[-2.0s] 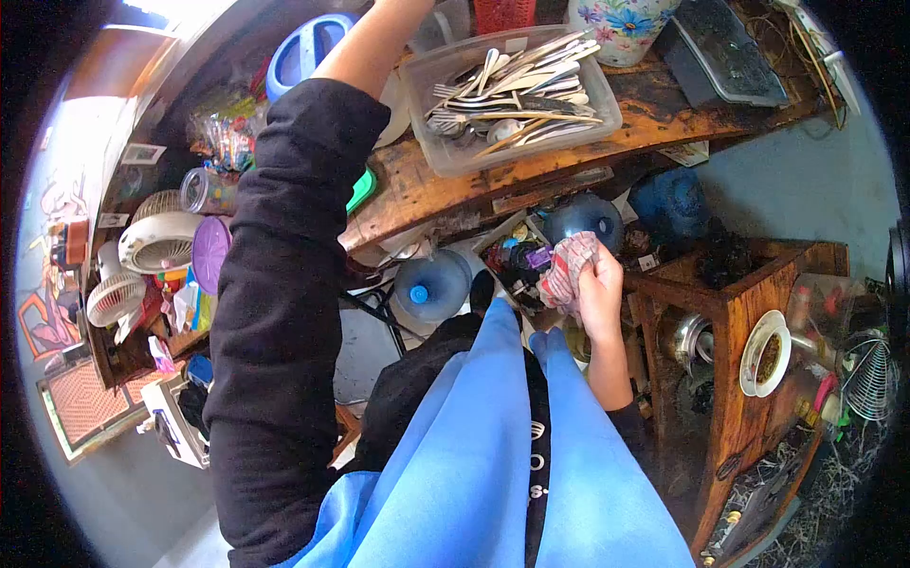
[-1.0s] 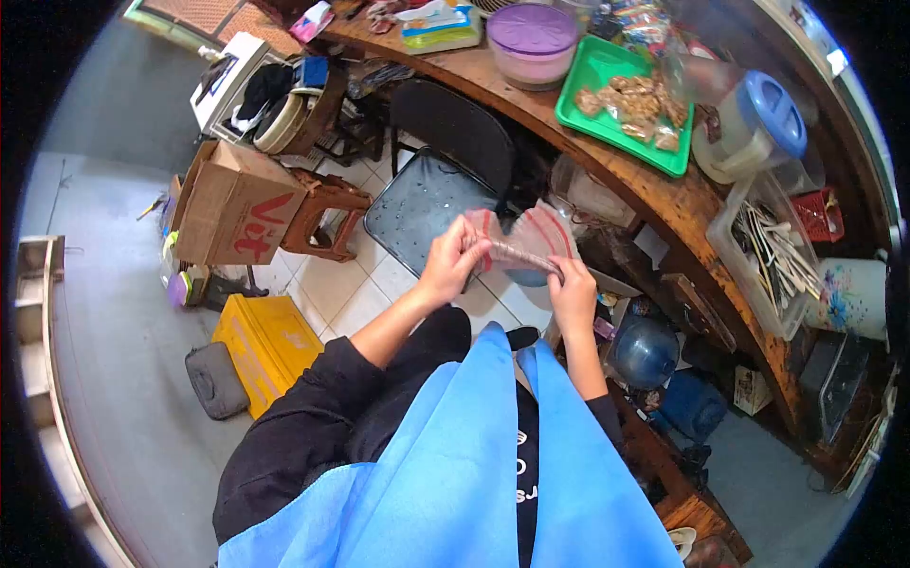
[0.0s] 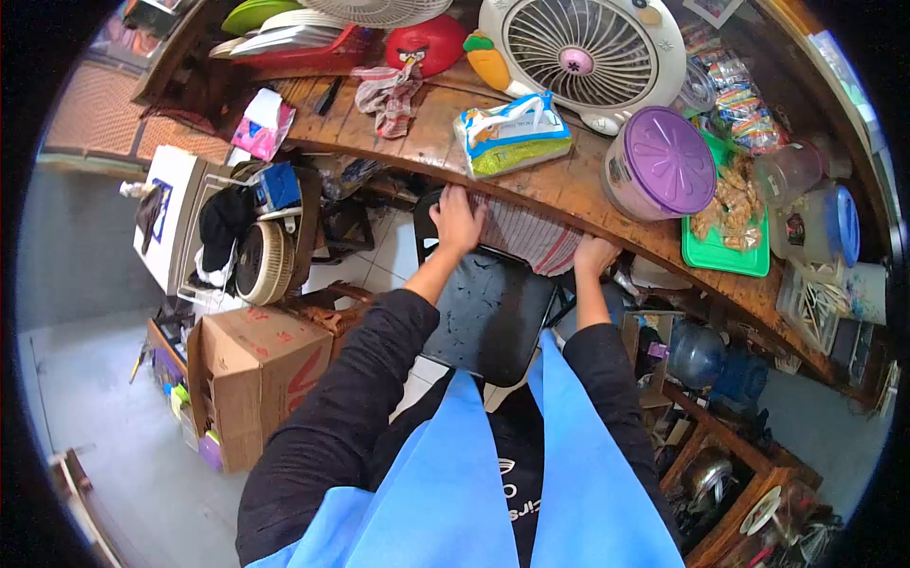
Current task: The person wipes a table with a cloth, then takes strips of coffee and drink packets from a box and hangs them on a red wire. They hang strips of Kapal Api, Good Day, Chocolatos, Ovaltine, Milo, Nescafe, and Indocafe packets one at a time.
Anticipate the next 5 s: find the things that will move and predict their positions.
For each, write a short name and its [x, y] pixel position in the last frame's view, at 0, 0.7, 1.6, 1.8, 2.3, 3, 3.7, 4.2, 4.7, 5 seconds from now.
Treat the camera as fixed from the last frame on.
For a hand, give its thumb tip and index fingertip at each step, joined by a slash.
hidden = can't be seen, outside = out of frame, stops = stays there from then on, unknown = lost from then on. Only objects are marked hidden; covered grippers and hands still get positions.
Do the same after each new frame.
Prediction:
red striped cloth: [529, 237] [500, 233] [500, 233] [500, 233] hidden hidden hidden hidden hidden hidden
cardboard box of drink packets: [259, 381] [259, 381] [254, 378] [250, 384] [253, 390] [236, 406] [257, 401] [260, 416] [265, 421] [270, 422]
left hand: [481, 207]/[463, 188] [384, 356]/[355, 347] [221, 442]/[227, 438] [216, 416]/[207, 407] [215, 445]/[214, 446] [235, 465]/[248, 475] [254, 451]/[267, 456] [256, 461]/[270, 464] [292, 465]/[286, 490] [290, 440]/[322, 475]
right hand: [591, 228]/[607, 223] [502, 306]/[497, 278] [223, 348]/[233, 353] [226, 386]/[239, 385] [222, 385]/[217, 377] [171, 376]/[175, 360] [188, 364]/[193, 358] [204, 389]/[202, 382] [238, 369]/[224, 367] [238, 373]/[232, 384]

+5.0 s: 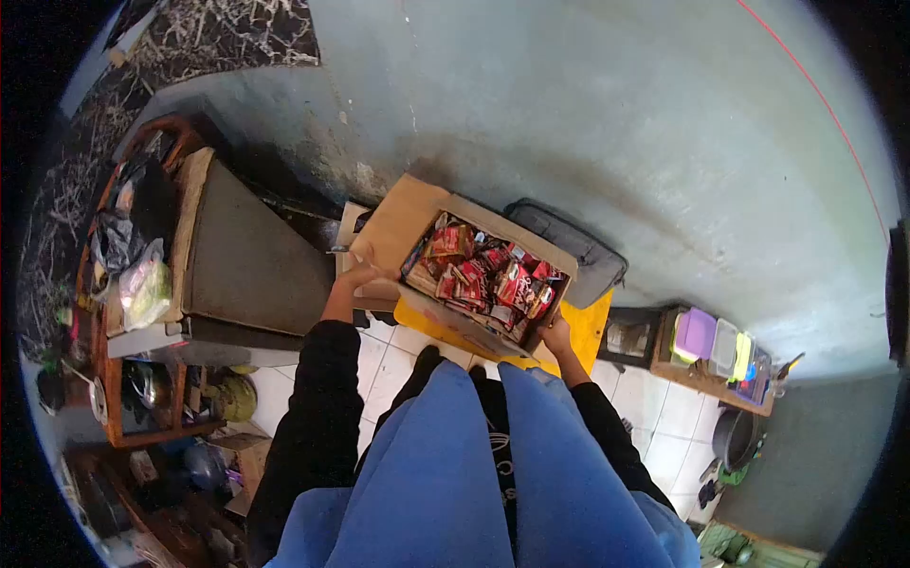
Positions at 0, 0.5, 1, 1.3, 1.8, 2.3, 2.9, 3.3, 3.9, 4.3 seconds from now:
long Kapal Api coffee strip: hidden hidden hidden hidden [479, 318] [474, 303] [482, 260] [466, 242] [324, 1] [159, 34]
short strip of small Kapal Api packets: hidden hidden hidden hidden hidden hidden [557, 195] [553, 209] [467, 28] outside
red Drink Beng-Beng packets: hidden [522, 243] [522, 243] [522, 243] [506, 262] [532, 254] hidden hidden hidden hidden
left hand: [398, 272]/[368, 241] [405, 332]/[368, 271] [415, 302]/[399, 260] [530, 280]/[533, 250] [473, 327]/[473, 309] [465, 346]/[451, 343] [453, 263]/[462, 242] [429, 183]/[459, 189] outside unknown
right hand: [535, 326]/[547, 304] [534, 241]/[539, 207] [543, 259]/[544, 245] [559, 269]/[558, 250] [521, 247]/[518, 239] [490, 263]/[487, 243] [565, 222]/[559, 191] [547, 209]/[558, 186] [341, 20]/[368, 13] unknown

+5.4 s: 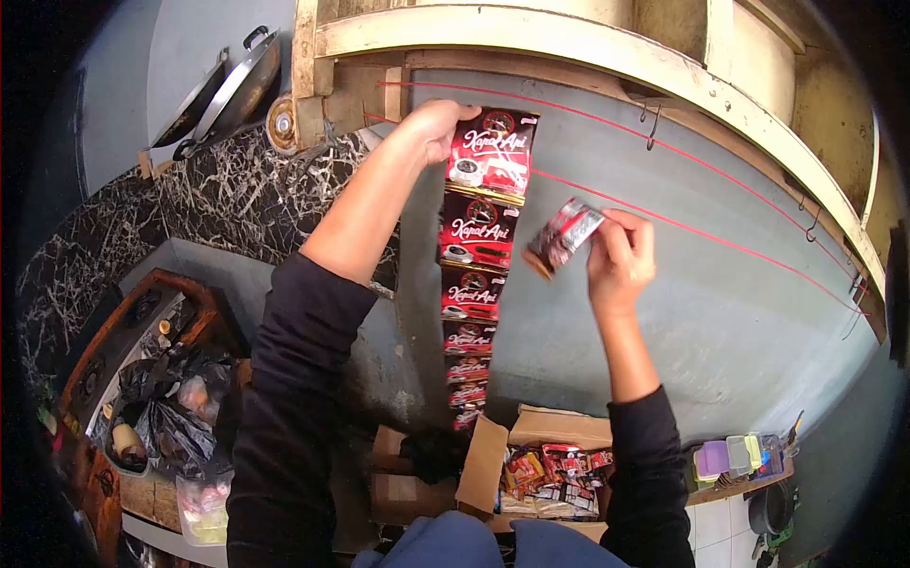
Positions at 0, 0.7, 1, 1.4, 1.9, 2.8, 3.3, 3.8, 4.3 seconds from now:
long Kapal Api coffee strip: [476, 248] [487, 258] [458, 268] [443, 267] [423, 243] [411, 251] [418, 263] [401, 264] [411, 265]
short strip of small Kapal Api packets: [563, 236] [549, 125] [541, 175] [512, 190] [538, 207] [451, 180] [469, 190] [505, 180] [402, 122]
left hand: [479, 106]/[486, 114] [471, 149]/[485, 166] [452, 135]/[458, 136] [445, 170]/[443, 173] [405, 160]/[400, 157] [386, 168]/[375, 159] [427, 189]/[398, 169] [404, 175]/[390, 167] [418, 195]/[397, 181]
right hand: [593, 223]/[598, 223] [541, 121]/[530, 115] [511, 144]/[506, 150] [508, 182]/[519, 168] [534, 179]/[548, 173] [445, 151]/[453, 144] [471, 162]/[476, 156] [524, 154]/[526, 149] [410, 98]/[416, 94]

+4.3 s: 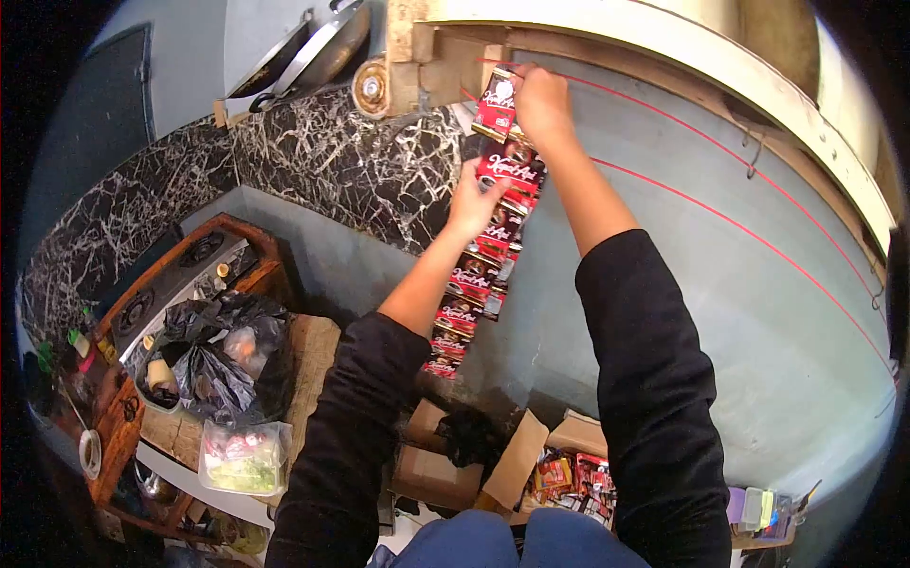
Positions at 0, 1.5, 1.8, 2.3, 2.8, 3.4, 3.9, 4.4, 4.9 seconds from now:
long Kapal Api coffee strip: [488, 248] [530, 248] [509, 247] [569, 323] stops
short strip of small Kapal Api packets: [498, 102] [494, 144] [489, 147] [480, 151] [480, 151] [480, 151] [480, 151] hidden hidden
red Drink Beng-Beng packets: hidden hidden hidden hidden [591, 464] [591, 464] [620, 463] [657, 460] [617, 349]
short red and gold Good Day strip: [555, 476] [555, 476] [555, 476] [555, 476] [555, 476] [556, 481] [558, 486] [567, 448] [478, 390]
left hand: [508, 180]/[487, 162] [482, 128]/[494, 115] [489, 136]/[500, 106] [481, 189]/[463, 151] [564, 476]/[571, 466] [577, 470]/[567, 449] [564, 487]/[550, 479] [573, 454]/[562, 428] [490, 329]/[433, 292]
right hand: [511, 78]/[517, 75] [557, 126]/[562, 131] [552, 141]/[558, 152] [584, 201]/[584, 180] [588, 482]/[590, 479] [584, 505]/[589, 493] [626, 466]/[627, 460] [674, 459]/[674, 430] [630, 330]/[633, 280]

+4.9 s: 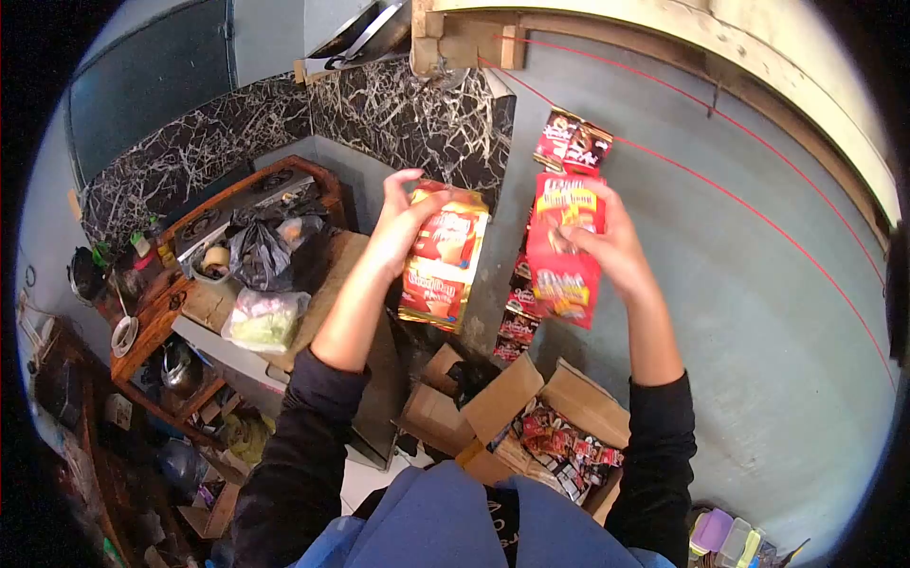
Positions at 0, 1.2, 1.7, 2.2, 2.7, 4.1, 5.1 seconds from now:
long Kapal Api coffee strip: [529, 270] [529, 270] [529, 270] [529, 270] [529, 270] [552, 235] [542, 257]
red Drink Beng-Beng packets: [566, 248] [497, 77] [502, 93] [507, 109] [486, 103] stops
short red and gold Good Day strip: [442, 256] [421, 111] [465, 92] [549, 122] [521, 134] [520, 146] [520, 146]
left hand: [445, 195]/[418, 174] [417, 91]/[427, 65] [462, 65]/[461, 44] [511, 94]/[512, 78] [523, 93]/[529, 77] [573, 162]/[582, 137] [552, 433]/[553, 424]
right hand: [572, 226]/[580, 189] [495, 69]/[517, 55] [514, 44]/[529, 60] [566, 73]/[575, 66] [537, 115]/[559, 106] [636, 157]/[649, 141] [570, 472]/[580, 457]

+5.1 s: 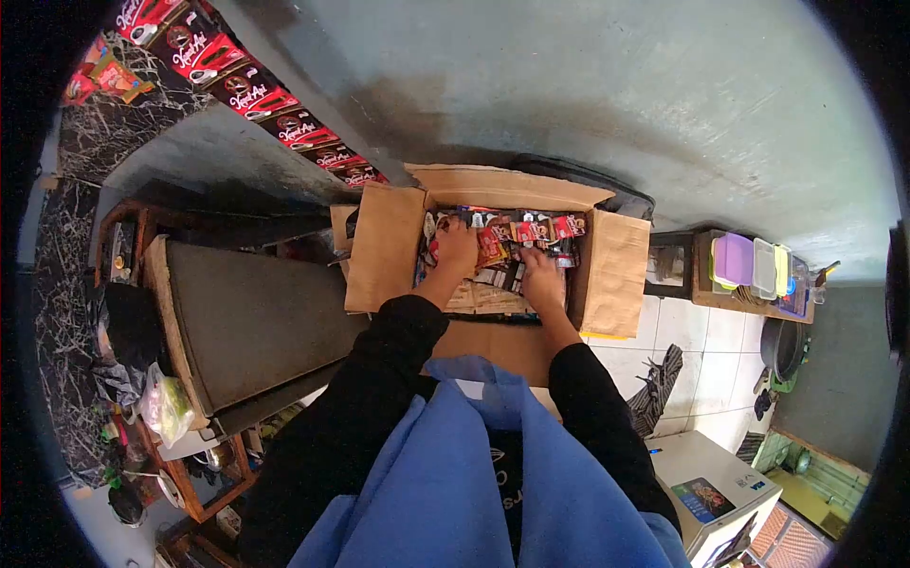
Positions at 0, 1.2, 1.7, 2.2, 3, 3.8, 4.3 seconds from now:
long Kapal Api coffee strip: [438, 251] [468, 280] [301, 406] [247, 417] [112, 302] [114, 274] [264, 189]
longer red and gold Good Day strip: [492, 246] [492, 246] [492, 246] [530, 229] hidden hidden hidden
left hand: [474, 241]/[471, 228] [472, 278]/[453, 238] [274, 407]/[235, 310] [163, 395]/[187, 317] unknown
right hand: [527, 272]/[529, 250] [484, 279]/[498, 264] [511, 235]/[498, 207] [547, 211]/[553, 203] unknown

